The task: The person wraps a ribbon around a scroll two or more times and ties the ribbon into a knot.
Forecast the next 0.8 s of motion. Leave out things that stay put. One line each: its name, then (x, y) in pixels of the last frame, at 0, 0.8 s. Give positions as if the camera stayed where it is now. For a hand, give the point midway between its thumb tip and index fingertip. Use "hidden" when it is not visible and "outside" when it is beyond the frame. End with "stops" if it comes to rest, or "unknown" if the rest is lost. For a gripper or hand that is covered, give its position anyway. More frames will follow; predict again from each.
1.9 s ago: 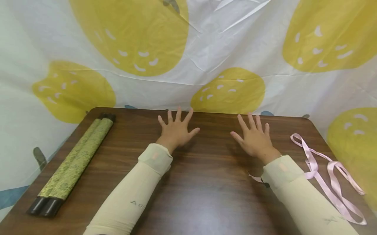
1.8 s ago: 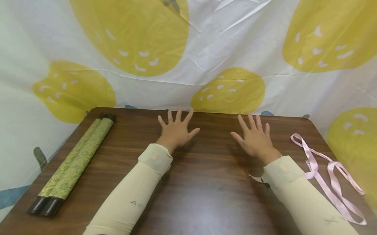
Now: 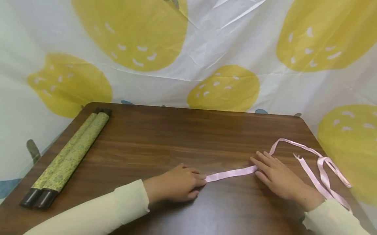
pink satin ribbon: (283, 153) (249, 167)
left hand: (199, 182) (137, 166)
right hand: (245, 161) (240, 169)

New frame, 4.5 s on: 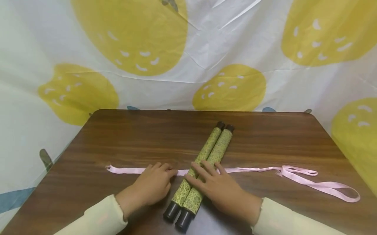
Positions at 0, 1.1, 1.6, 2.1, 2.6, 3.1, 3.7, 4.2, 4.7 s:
green patterned scroll: (204, 171) (219, 175) stops
pink satin ribbon: (239, 170) (199, 171) (200, 171) (206, 171) (234, 172) stops
left hand: (173, 170) (139, 167) (160, 159) (199, 166) (197, 166) (194, 168) (192, 167) (202, 163) (211, 158)
right hand: (197, 177) (212, 181) (230, 167) (242, 169) (262, 166) (244, 172) (247, 172) (250, 175) (252, 178)

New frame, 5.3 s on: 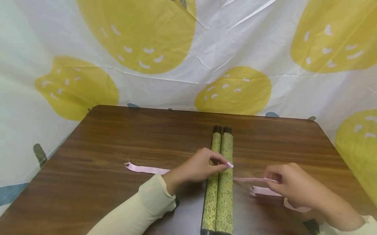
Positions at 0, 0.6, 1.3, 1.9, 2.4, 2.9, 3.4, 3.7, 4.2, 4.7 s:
pink satin ribbon: (236, 180) (236, 177) (235, 174) (233, 171) (229, 171) (228, 170) stops
right hand: (256, 177) (253, 171) (252, 170) (224, 157) (222, 155) (223, 172) stops

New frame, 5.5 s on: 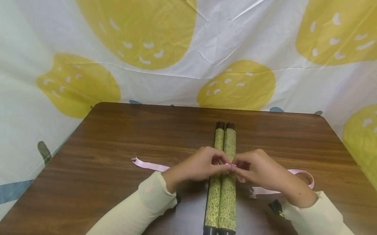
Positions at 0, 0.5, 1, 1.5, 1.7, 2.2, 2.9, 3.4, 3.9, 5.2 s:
right hand: (225, 167) (225, 164) (226, 159) (225, 157) (223, 161) (227, 168) (232, 161) (235, 147) (223, 166) (247, 153)

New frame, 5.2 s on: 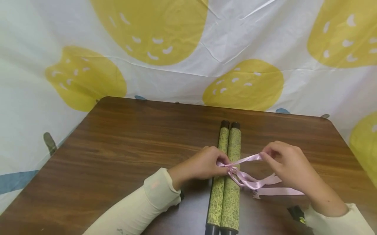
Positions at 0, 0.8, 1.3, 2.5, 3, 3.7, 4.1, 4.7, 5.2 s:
pink satin ribbon: (234, 170) (237, 172) (231, 170) (228, 169) stops
left hand: (224, 167) (224, 165) (223, 160) (222, 159) (208, 155) (193, 148) (184, 143) (169, 138) (153, 137)
right hand: (253, 154) (252, 157) (223, 166) (221, 163) (224, 163) (238, 164) (257, 168) (281, 171) (297, 172)

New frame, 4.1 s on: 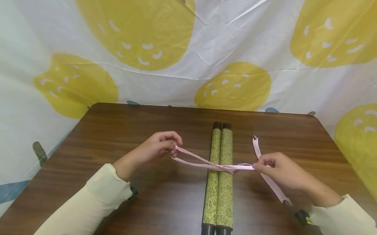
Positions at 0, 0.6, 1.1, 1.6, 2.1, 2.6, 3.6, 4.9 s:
left hand: (177, 144) (162, 140) (146, 140) (148, 148) (160, 150) (197, 167) (214, 162) unknown
right hand: (249, 166) (272, 167) (287, 168) (280, 173) (270, 173) (259, 177) (318, 186) unknown

